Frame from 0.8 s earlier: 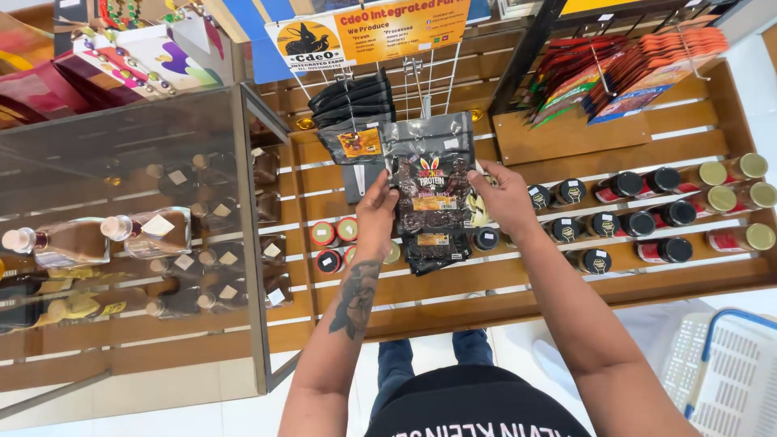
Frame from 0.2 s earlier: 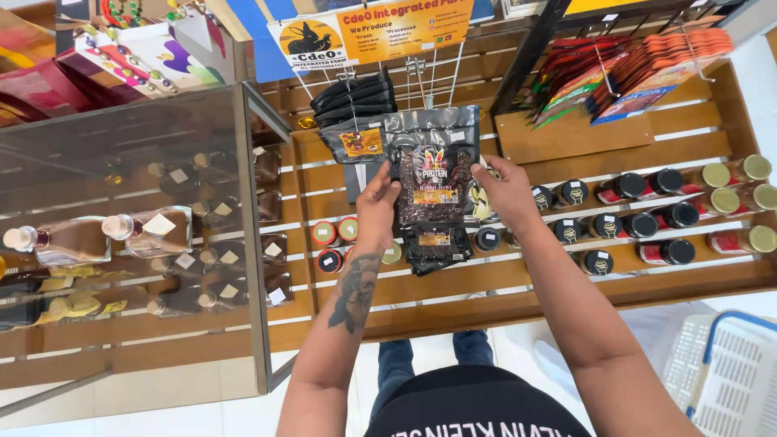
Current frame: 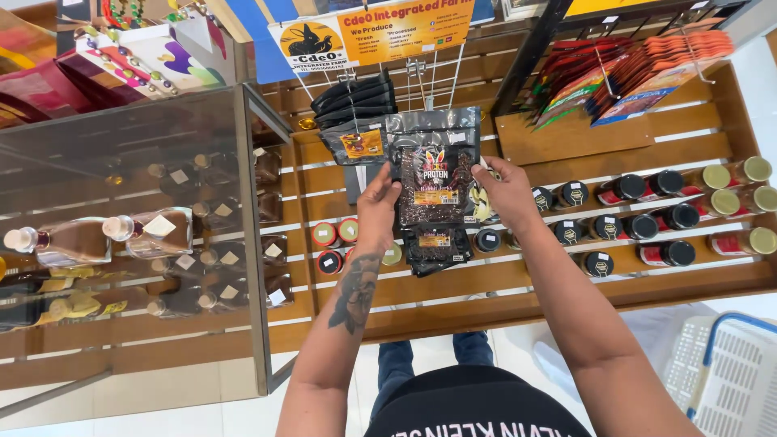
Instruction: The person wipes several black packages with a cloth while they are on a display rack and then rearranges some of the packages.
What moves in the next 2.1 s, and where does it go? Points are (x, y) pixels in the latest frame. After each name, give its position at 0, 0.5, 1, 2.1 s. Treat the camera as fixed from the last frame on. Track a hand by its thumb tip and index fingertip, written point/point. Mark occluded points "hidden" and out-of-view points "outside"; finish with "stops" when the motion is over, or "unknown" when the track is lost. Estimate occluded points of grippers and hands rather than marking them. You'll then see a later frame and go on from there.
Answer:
black protein jerky packages: (433, 168) (435, 166) (432, 142) (425, 115)
pale yellow patterned cloth: (482, 199) (483, 196) (483, 169) (471, 145)
left hand: (402, 185)/(388, 163) (399, 183)/(386, 161) (407, 156)/(389, 134) (407, 142)/(381, 125)
right hand: (473, 168)/(472, 163) (470, 165)/(477, 152) (468, 134)/(473, 131) (461, 112)/(469, 103)

